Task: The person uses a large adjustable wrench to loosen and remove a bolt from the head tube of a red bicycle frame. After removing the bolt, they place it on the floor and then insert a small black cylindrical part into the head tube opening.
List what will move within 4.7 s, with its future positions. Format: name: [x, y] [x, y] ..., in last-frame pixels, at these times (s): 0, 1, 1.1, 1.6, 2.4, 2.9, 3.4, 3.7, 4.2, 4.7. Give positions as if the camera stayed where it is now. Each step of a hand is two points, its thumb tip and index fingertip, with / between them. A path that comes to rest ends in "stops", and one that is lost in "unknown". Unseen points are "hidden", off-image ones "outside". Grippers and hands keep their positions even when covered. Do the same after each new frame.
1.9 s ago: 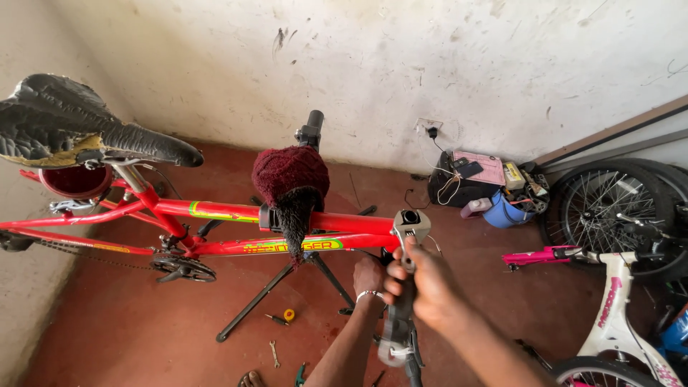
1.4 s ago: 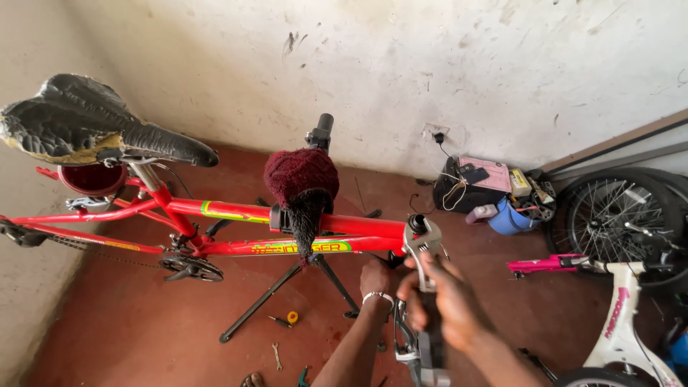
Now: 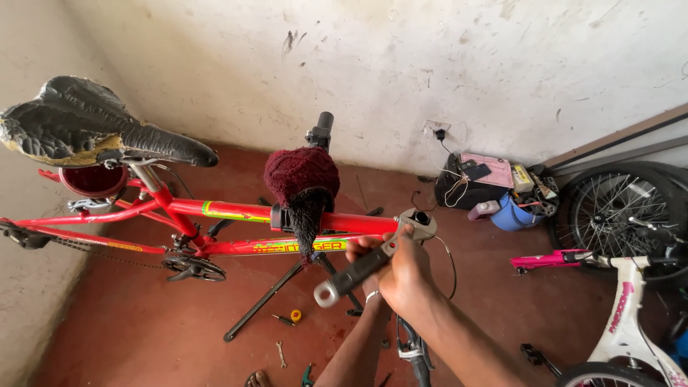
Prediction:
large adjustable wrench: [374, 259] [488, 244] [482, 265] [394, 271] [487, 266] [479, 264] [386, 266] [424, 293] [496, 262] [486, 254]
left hand: [359, 264]/[352, 256] [416, 268]/[400, 273] [418, 269]/[400, 273] [401, 288]/[395, 299] [415, 269]/[401, 272] [412, 268]/[400, 269] [373, 267]/[371, 277] [393, 267]/[399, 280] [419, 266]/[409, 271] [424, 257]/[412, 277]
right hand: [409, 231]/[388, 249] [451, 226]/[456, 251] [445, 233]/[451, 255] [420, 230]/[400, 246] [451, 234]/[453, 260] [446, 233]/[453, 257] [416, 237]/[401, 254] [427, 244]/[412, 261] [462, 219]/[470, 254] [449, 223]/[465, 254]

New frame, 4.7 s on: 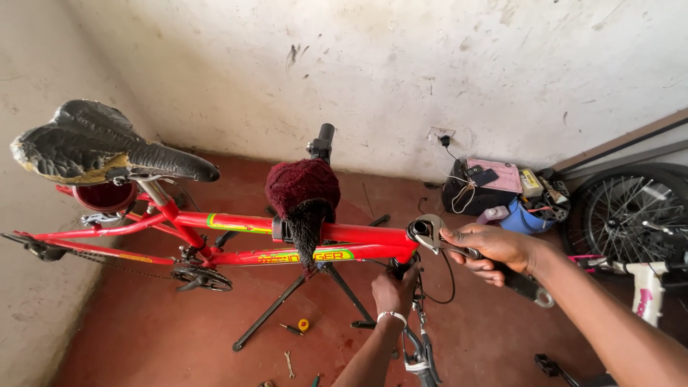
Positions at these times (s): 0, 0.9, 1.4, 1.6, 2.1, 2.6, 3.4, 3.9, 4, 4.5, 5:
large adjustable wrench: [480, 260] [426, 299] [434, 305] [440, 304] [425, 303] [448, 316] [461, 301] [432, 302] [420, 295] [362, 251] [448, 309]
left hand: [422, 263]/[411, 284] [409, 271]/[402, 281] [410, 271]/[405, 287] [416, 270]/[406, 288] [406, 273]/[402, 287] [412, 273]/[404, 288] [412, 273]/[405, 288] [412, 269]/[403, 288] [403, 272]/[400, 288] [398, 273]/[397, 288] [415, 268]/[404, 287]
right hand: [443, 230]/[460, 260] [417, 241]/[410, 266] [425, 255]/[414, 272] [427, 254]/[420, 273] [423, 245]/[412, 267] [448, 272]/[425, 284] [438, 253]/[434, 279] [423, 248]/[418, 274] [416, 238]/[410, 266] [397, 229]/[370, 234] [434, 264]/[425, 281]

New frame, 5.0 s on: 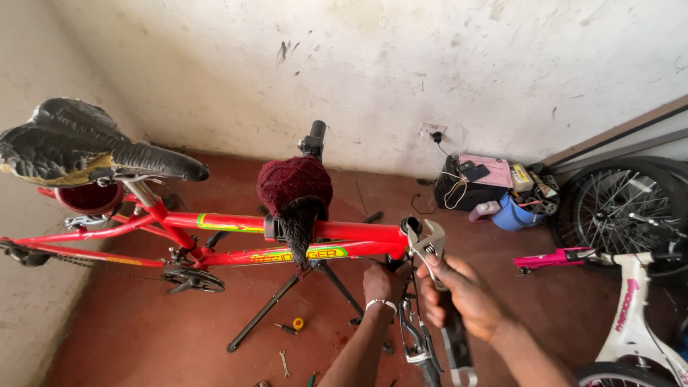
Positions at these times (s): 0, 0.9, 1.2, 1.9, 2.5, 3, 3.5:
large adjustable wrench: [444, 301] [479, 239] [473, 264] [409, 291] [395, 279] [483, 364] [405, 386]
left hand: [410, 262]/[399, 281] [416, 265]/[404, 275] [415, 264]/[404, 275] [399, 262]/[403, 278] [395, 259]/[395, 274] [426, 285]/[417, 253] [401, 277]/[399, 278]
right hand: [430, 257]/[421, 274] [443, 228]/[457, 246] [434, 236]/[445, 258] [409, 234]/[404, 258] [409, 227]/[397, 253] [460, 328]/[461, 349] [384, 348]/[379, 369]

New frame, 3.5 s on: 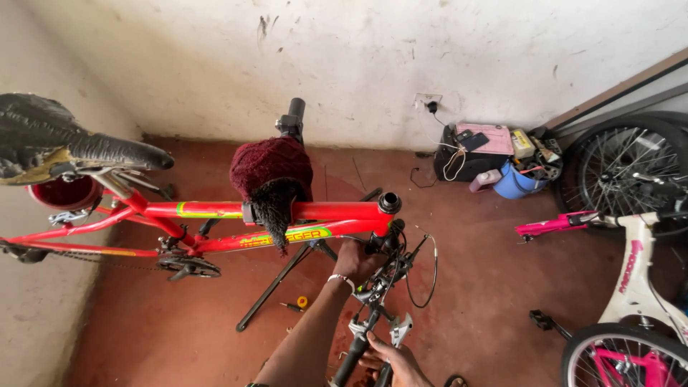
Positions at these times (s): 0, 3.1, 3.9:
large adjustable wrench: [389, 363] [495, 371] [440, 360]
black handlebar with brake levers: [371, 320] [470, 312] [412, 321]
right hand: [368, 328]/[365, 348] [462, 369]/[459, 377] [427, 347]/[427, 358]

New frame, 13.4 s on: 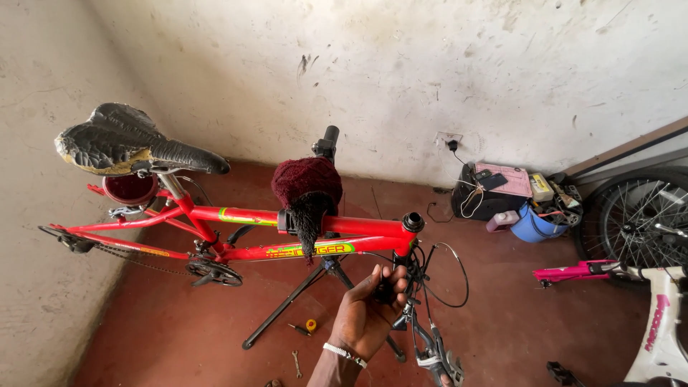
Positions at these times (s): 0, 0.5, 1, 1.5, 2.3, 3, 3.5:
large adjustable wrench: hidden hidden [477, 360] [448, 322] [404, 326] [382, 349] [416, 336]
small black cylindrical nut: [385, 291] [392, 289] [404, 289] [407, 304] [403, 308] hidden hidden
left hand: [378, 270]/[385, 275] [385, 271]/[387, 279] [395, 275]/[397, 281] [403, 285]/[416, 288] [389, 281]/[402, 303] [370, 298]/[376, 323] [399, 283]/[438, 283]

